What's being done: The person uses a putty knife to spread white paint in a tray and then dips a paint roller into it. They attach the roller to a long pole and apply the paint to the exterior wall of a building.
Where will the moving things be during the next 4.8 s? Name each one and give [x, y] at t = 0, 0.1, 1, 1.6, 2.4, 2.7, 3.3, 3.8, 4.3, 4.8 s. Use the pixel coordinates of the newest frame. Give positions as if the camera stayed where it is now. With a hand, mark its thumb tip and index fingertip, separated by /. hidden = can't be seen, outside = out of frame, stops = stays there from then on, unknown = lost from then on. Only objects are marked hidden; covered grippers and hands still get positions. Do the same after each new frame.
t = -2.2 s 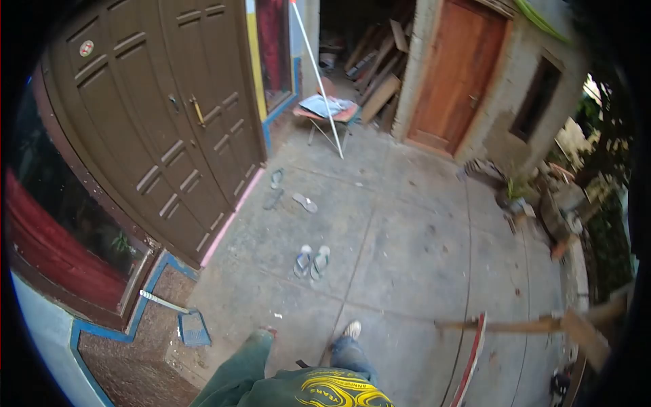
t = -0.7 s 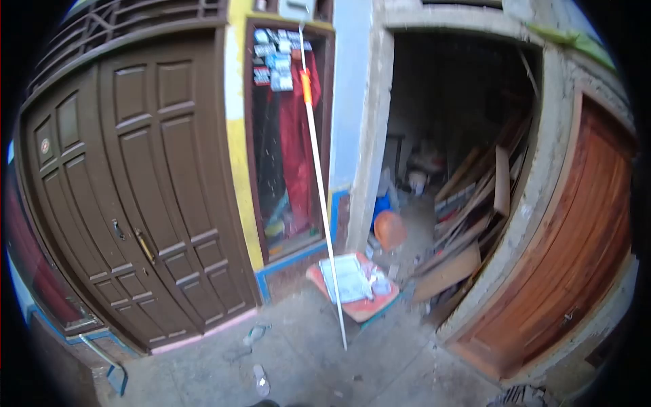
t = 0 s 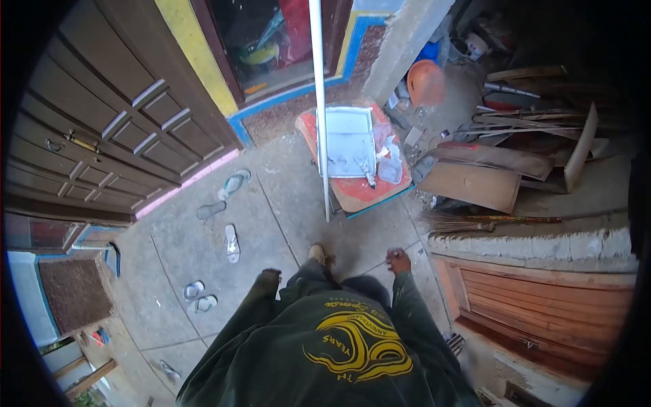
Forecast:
paint-covered putty knife: [369, 177] [369, 177] [368, 158] [379, 120] [359, 124] [351, 124] [342, 125] [341, 120] [378, 115] [376, 116]
left hand: [280, 276]/[281, 272] [279, 265]/[280, 264] [321, 228]/[319, 230] [329, 109]/[300, 110] [331, 186]/[305, 189] [332, 228]/[310, 231] [334, 249]/[313, 254] [335, 252]/[315, 256] stops
right hand: [387, 252]/[389, 251] [387, 233]/[390, 233] [373, 166]/[374, 170] [384, 122]/[388, 123] [367, 123]/[368, 127] [358, 124]/[358, 130] [349, 125]/[350, 129] [348, 120]/[350, 123] [383, 114]/[386, 116] [379, 113]/[383, 119]

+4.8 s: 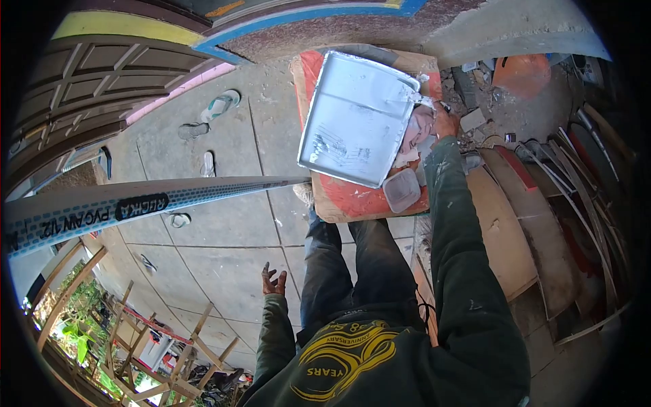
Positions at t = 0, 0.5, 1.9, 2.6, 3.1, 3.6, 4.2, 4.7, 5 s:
paint-covered putty knife: [426, 102] [397, 96] [365, 81] [375, 74] [422, 82] [421, 96] [407, 98] [390, 94] [388, 91]
left hand: [284, 272]/[265, 264] [282, 271]/[263, 263] [302, 163]/[316, 167] [304, 168]/[323, 170] stops
right hand: [434, 101]/[437, 109] [412, 97]/[413, 102] [374, 82]/[374, 87] [377, 67]/[388, 64] [426, 84]/[432, 75] [432, 94]/[437, 95] [418, 100]/[418, 105] [404, 94]/[403, 99] [397, 92]/[396, 98]

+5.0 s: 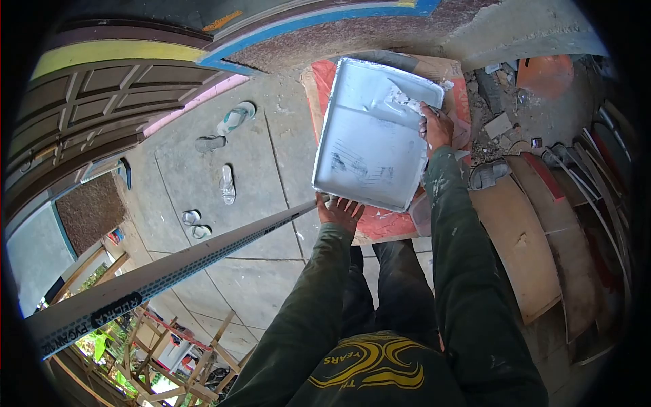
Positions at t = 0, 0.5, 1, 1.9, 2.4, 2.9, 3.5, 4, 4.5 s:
paint-covered putty knife: [409, 103] [399, 103] [391, 102] [388, 96] [392, 100] [396, 115] [335, 178] [348, 118] [331, 143]
right hand: [419, 105]/[418, 111] [413, 103]/[413, 110] [406, 103]/[406, 108] [398, 100]/[398, 104] [401, 105]/[403, 107] [407, 124]/[416, 112] [340, 182]/[343, 167] [349, 114]/[358, 99] [329, 129]/[339, 117]

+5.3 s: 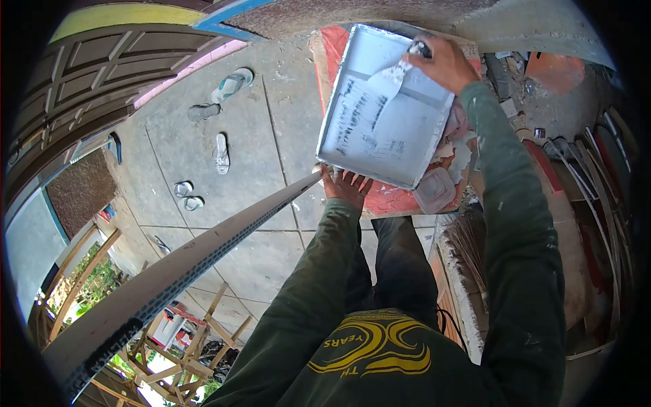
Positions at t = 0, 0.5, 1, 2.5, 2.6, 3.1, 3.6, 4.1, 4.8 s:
paint-covered putty knife: [400, 69] [413, 88] [436, 82] [454, 82] [445, 106] [430, 103] [392, 104] [366, 84] [380, 63]
right hand: [407, 59]/[417, 50] [419, 80]/[426, 67] [443, 82]/[450, 71] [464, 92]/[467, 76] [456, 108]/[459, 91] [441, 96]/[446, 81] [398, 91]/[400, 71] [369, 73]/[376, 54] [376, 52]/[388, 37]

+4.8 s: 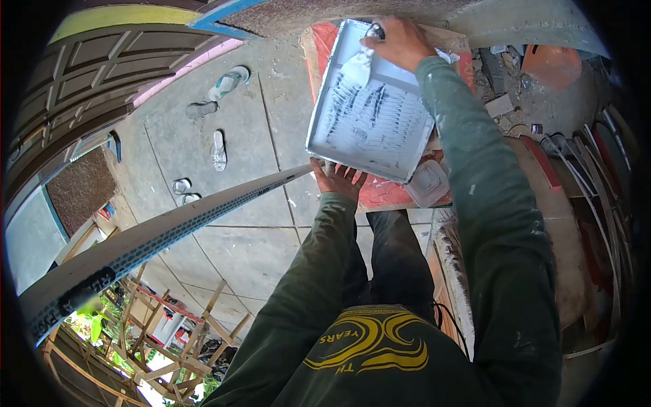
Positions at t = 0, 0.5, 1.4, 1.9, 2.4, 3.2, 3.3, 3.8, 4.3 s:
paint-covered putty knife: [365, 55] [383, 44] [455, 73] [451, 75] [433, 72] [423, 66] [421, 62] [409, 63] [401, 61]
right hand: [361, 45]/[374, 30] [385, 35]/[398, 29] [468, 71]/[475, 69] [465, 76]/[466, 78] [453, 71]/[453, 73] [438, 65]/[438, 68] [435, 64]/[435, 67] [425, 63]/[425, 66] [415, 61]/[419, 61]

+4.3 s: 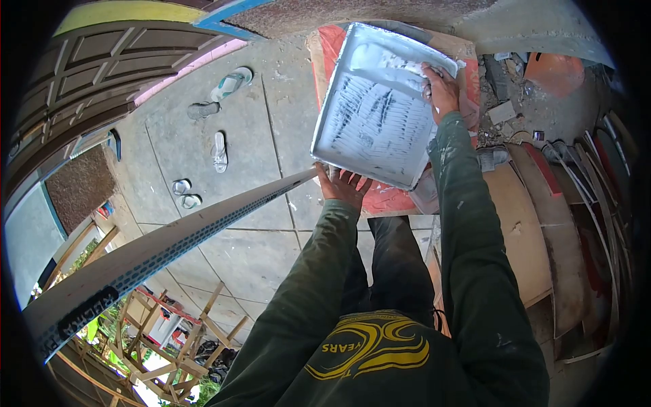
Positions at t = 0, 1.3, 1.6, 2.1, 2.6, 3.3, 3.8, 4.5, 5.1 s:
paint-covered putty knife: [409, 66] [465, 80] [452, 64] [451, 64] [440, 67] [447, 82] [419, 69] [410, 62] [400, 59]
right hand: [423, 67]/[427, 67] [474, 77]/[482, 73] [456, 68]/[468, 64] [451, 62]/[463, 61] [456, 65]/[464, 66] [463, 85]/[463, 86] [436, 69]/[438, 72] [420, 66]/[423, 65] [413, 61]/[413, 63]

